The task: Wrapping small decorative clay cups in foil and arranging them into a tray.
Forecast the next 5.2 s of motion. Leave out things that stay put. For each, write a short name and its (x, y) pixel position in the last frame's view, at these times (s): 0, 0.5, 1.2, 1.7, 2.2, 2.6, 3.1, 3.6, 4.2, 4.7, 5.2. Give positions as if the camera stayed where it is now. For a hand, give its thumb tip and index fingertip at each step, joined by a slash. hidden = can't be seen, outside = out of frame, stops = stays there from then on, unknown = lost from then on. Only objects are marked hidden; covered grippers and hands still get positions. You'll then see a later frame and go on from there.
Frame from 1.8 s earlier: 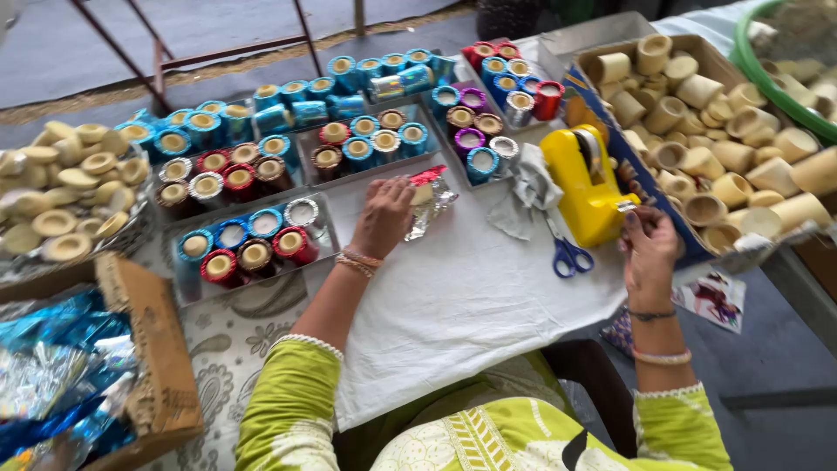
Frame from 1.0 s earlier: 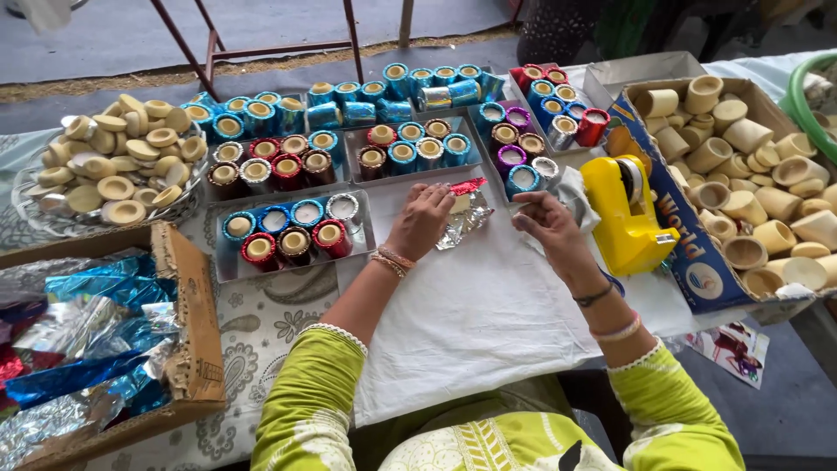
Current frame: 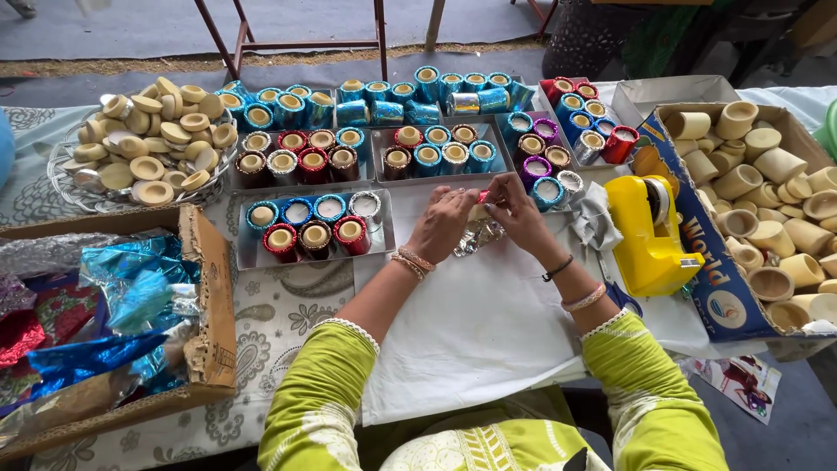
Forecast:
left hand: (465, 211)/(476, 193) (470, 209)/(478, 198) (473, 208)/(476, 201) (471, 210)/(478, 199) (473, 209)/(474, 202) (474, 209)/(474, 202) (473, 208)/(473, 201) (473, 214)/(480, 202) stops
right hand: (487, 207)/(493, 190) (483, 210)/(484, 195) (480, 213)/(483, 200) (481, 213)/(489, 195) (479, 214)/(483, 200) (477, 216)/(483, 198) (480, 210)/(482, 202) (494, 204)/(490, 201) (492, 195)/(488, 194) (482, 199)/(478, 200) (486, 201)/(489, 186)

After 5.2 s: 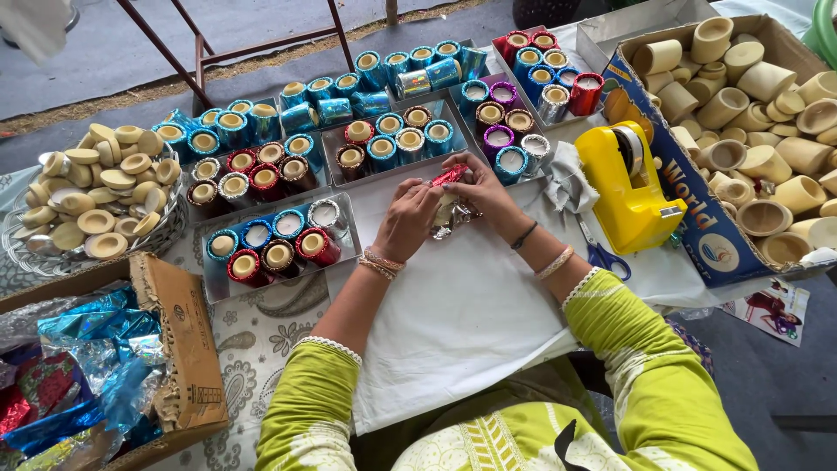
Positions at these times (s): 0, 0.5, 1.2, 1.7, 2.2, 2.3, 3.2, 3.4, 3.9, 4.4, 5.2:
right hand: (445, 183)/(446, 166) (451, 180)/(452, 175) (450, 182)/(448, 177) (455, 179)/(452, 176) (455, 184)/(444, 181) (452, 186)/(442, 185) (468, 169)/(455, 161) (448, 190)/(442, 169) (449, 185)/(458, 169) (439, 189)/(446, 179) (435, 186)/(448, 173)

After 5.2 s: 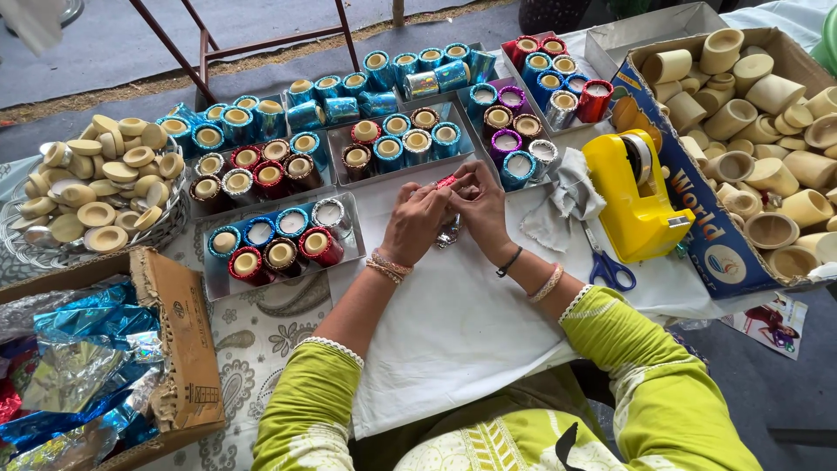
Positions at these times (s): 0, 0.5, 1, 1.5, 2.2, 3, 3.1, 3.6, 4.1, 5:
left hand: (455, 208)/(447, 192) (449, 207)/(449, 191) (445, 211)/(452, 185) (445, 213)/(446, 190) (454, 219)/(445, 192) (443, 201)/(442, 195) (443, 201)/(441, 196) (438, 201)/(446, 189) (440, 204)/(446, 194) (437, 198)/(443, 186)
right hand: (444, 189)/(458, 177) (448, 190)/(465, 173) (463, 193)/(468, 174) (480, 184)/(475, 168) (455, 210)/(449, 195) (456, 201)/(454, 192) (455, 199)/(458, 194) (453, 191)/(456, 183) (459, 186)/(459, 174) (451, 193)/(454, 185)

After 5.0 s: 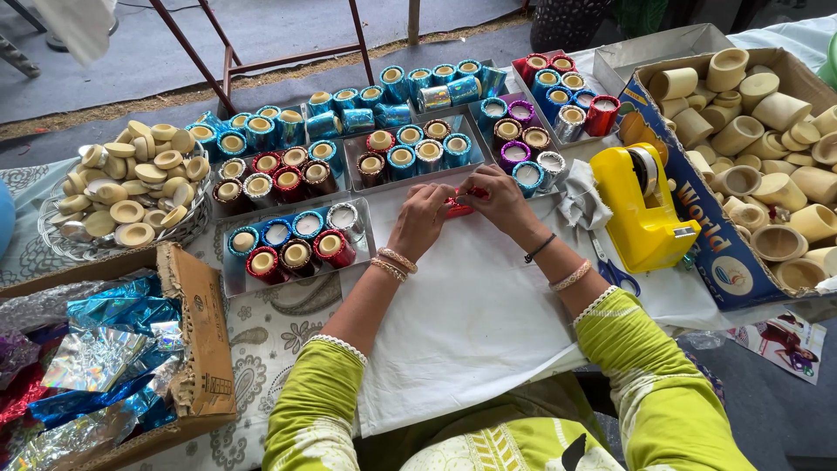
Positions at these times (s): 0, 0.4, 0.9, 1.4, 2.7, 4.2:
right hand: (461, 199)/(464, 191) (460, 196)/(458, 190) (461, 189)/(458, 184) (480, 207)/(484, 192) (464, 201)/(466, 193) (624, 191)/(623, 179)

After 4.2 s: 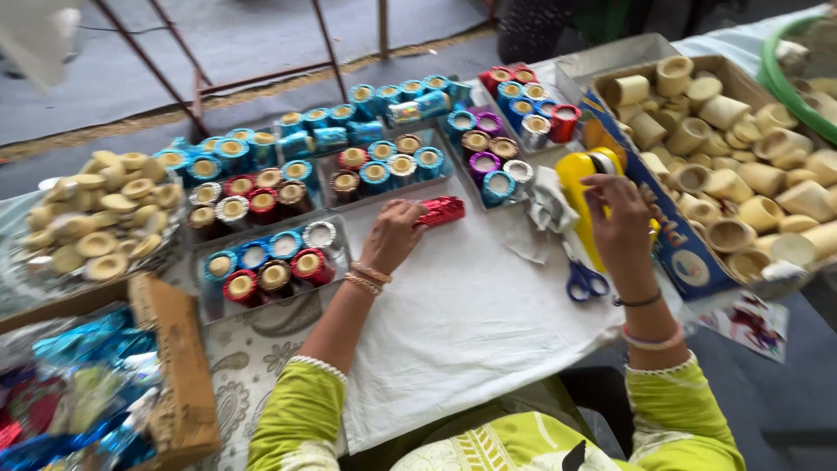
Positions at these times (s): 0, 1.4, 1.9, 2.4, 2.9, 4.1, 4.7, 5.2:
right hand: (587, 193)/(585, 182) (649, 242)/(658, 239) (678, 247)/(660, 249) (660, 235)/(657, 237) (637, 256)/(638, 261) (436, 217)/(438, 206) (440, 192)/(436, 188) (444, 205)/(438, 197)

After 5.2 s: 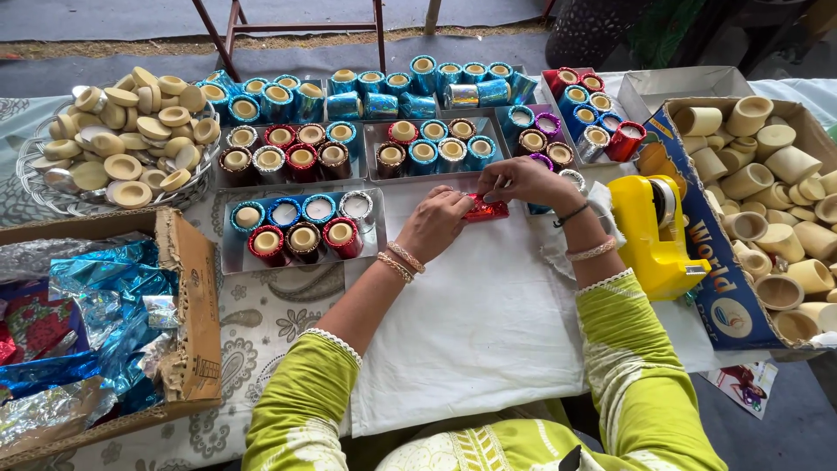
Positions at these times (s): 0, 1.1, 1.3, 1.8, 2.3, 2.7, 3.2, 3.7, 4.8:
small cup in red and silver foil: (480, 208) (480, 209) (479, 208) (460, 207) (464, 182) (465, 186) (471, 196) (470, 196) (456, 208)
left hand: (464, 220)/(468, 208) (467, 219)/(473, 193) (468, 219)/(470, 189) (454, 232)/(452, 176) (461, 204)/(440, 138) (468, 202)/(454, 160) (470, 219)/(467, 179) (474, 210)/(465, 179) (456, 203)/(454, 195)
right hand: (487, 200)/(481, 190) (475, 203)/(476, 190) (472, 195)/(475, 184) (471, 223)/(460, 194) (467, 209)/(461, 171) (458, 208)/(475, 163) (462, 220)/(476, 171) (459, 223)/(474, 175) (457, 220)/(463, 192)

